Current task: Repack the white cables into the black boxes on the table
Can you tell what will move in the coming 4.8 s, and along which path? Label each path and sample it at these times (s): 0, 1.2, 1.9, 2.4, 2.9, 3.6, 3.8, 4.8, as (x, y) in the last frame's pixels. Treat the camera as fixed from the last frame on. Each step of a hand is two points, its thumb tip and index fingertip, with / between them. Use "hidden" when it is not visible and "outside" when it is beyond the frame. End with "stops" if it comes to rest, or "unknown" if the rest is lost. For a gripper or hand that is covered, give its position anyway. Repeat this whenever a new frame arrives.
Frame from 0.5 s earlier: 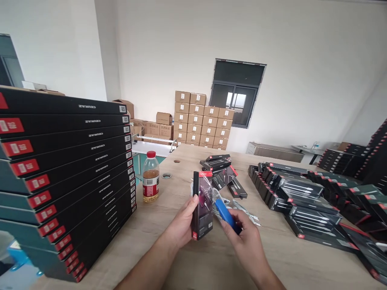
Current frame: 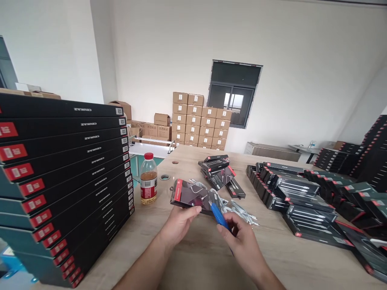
black and red cable box: (192, 197) (193, 197) (218, 231) (208, 212) (205, 208) (223, 245) (221, 244) (196, 212)
blue utility knife: (220, 216) (228, 224) (239, 219) (288, 248) (299, 258) (319, 277) stops
clear plastic wrapper: hidden hidden hidden hidden (206, 212) (242, 208) (241, 206) (202, 233)
left hand: (203, 205)/(200, 191) (204, 208)/(200, 195) (225, 245)/(223, 207) (203, 200)/(210, 198) (201, 193)/(215, 199) (226, 231)/(231, 243) (221, 238)/(233, 246) (197, 192)/(203, 200)
right hand: (218, 224)/(219, 224) (222, 221)/(224, 224) (232, 209)/(231, 211) (284, 248)/(289, 251) (239, 211)/(247, 221) (259, 195)/(263, 210) (255, 199)/(263, 212) (215, 245)/(211, 247)

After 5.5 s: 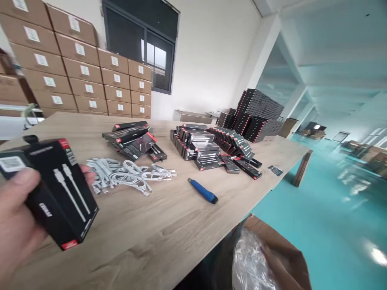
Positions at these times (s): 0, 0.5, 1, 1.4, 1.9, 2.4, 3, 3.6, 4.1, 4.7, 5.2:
black and red cable box: (90, 204) (99, 201) (57, 212) (64, 218) (81, 215) (74, 217) (83, 214) (63, 220) (65, 219) (40, 236) (36, 246)
coiled white cable: hidden hidden hidden hidden hidden hidden hidden hidden hidden (124, 198) (133, 176)

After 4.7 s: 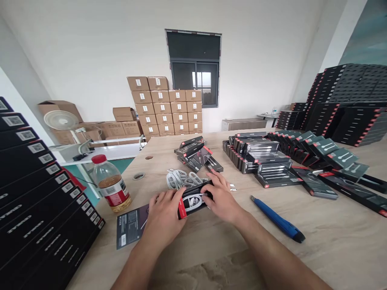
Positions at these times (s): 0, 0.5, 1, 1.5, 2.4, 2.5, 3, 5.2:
black and red cable box: (154, 219) (152, 225) (153, 218) (168, 207) (190, 209) (189, 212) (189, 218) outside
coiled white cable: (195, 201) (201, 183) hidden hidden hidden hidden hidden hidden
left hand: (180, 212)/(186, 189) (181, 223)/(183, 195) (179, 210)/(175, 185) (188, 206)/(182, 176) (174, 194)/(178, 188) (175, 199)/(174, 190) (172, 207)/(182, 201) unknown
right hand: (205, 197)/(202, 195) (212, 179)/(211, 181) (200, 188)/(195, 189) (195, 193)/(191, 183) (202, 197)/(198, 191) (205, 195)/(204, 192) (200, 200)/(194, 197) (193, 211)/(185, 214)

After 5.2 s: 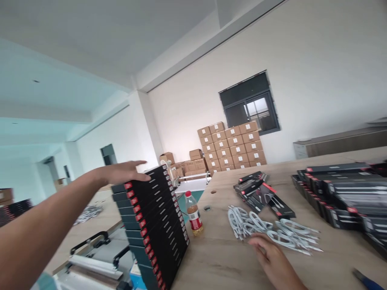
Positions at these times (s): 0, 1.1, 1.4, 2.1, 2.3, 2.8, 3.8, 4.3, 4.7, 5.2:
black and red cable box: (260, 196) (259, 192) (263, 194) (235, 234) (230, 230) (231, 230) (238, 235) (232, 229) (228, 225) (232, 221)
blue utility knife: (369, 282) hidden hidden (337, 267) (250, 221) (238, 241) (244, 238) (260, 222) (253, 235) (250, 250)
left hand: (152, 170)/(145, 157) (247, 237)/(244, 238) (240, 222)/(245, 227) (219, 217)/(232, 219) (216, 216)/(228, 216) (218, 216)/(230, 217) (225, 218)/(239, 225) unknown
right hand: (254, 245)/(247, 246) (242, 190)/(248, 184) (255, 206)/(260, 188) (347, 267)/(349, 264) (264, 225)/(262, 214) (251, 251)/(246, 238) (252, 245)/(249, 238) (265, 227)/(268, 219) (257, 241)/(255, 235) (246, 243)/(250, 244)

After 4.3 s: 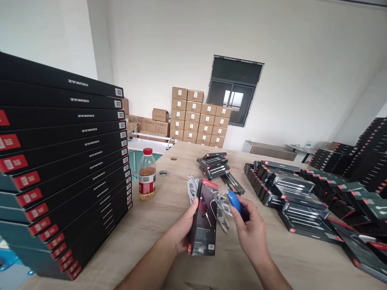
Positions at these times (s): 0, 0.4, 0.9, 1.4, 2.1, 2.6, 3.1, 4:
black and red cable box: (193, 204) (190, 199) (197, 196) (205, 208) (202, 215) (215, 244) (217, 244) (225, 263)
blue utility knife: (236, 204) (221, 215) (215, 231) (257, 224) (292, 263) stops
clear plastic wrapper: hidden hidden hidden hidden (202, 219) (237, 208) (224, 209) (223, 234)
right hand: (233, 207)/(236, 200) (218, 219)/(218, 212) (209, 221)/(211, 222) (249, 209)/(255, 214) (208, 212)/(216, 225) (259, 196)/(264, 209) (241, 197)/(238, 211) (226, 223)/(227, 232)

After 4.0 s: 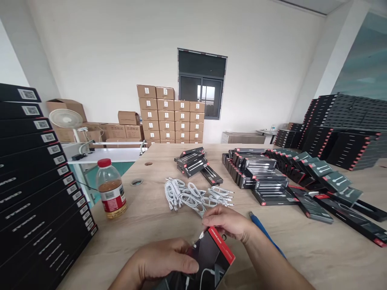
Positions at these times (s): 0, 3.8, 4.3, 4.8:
black and red cable box: (203, 262) hidden (228, 232) (149, 263)

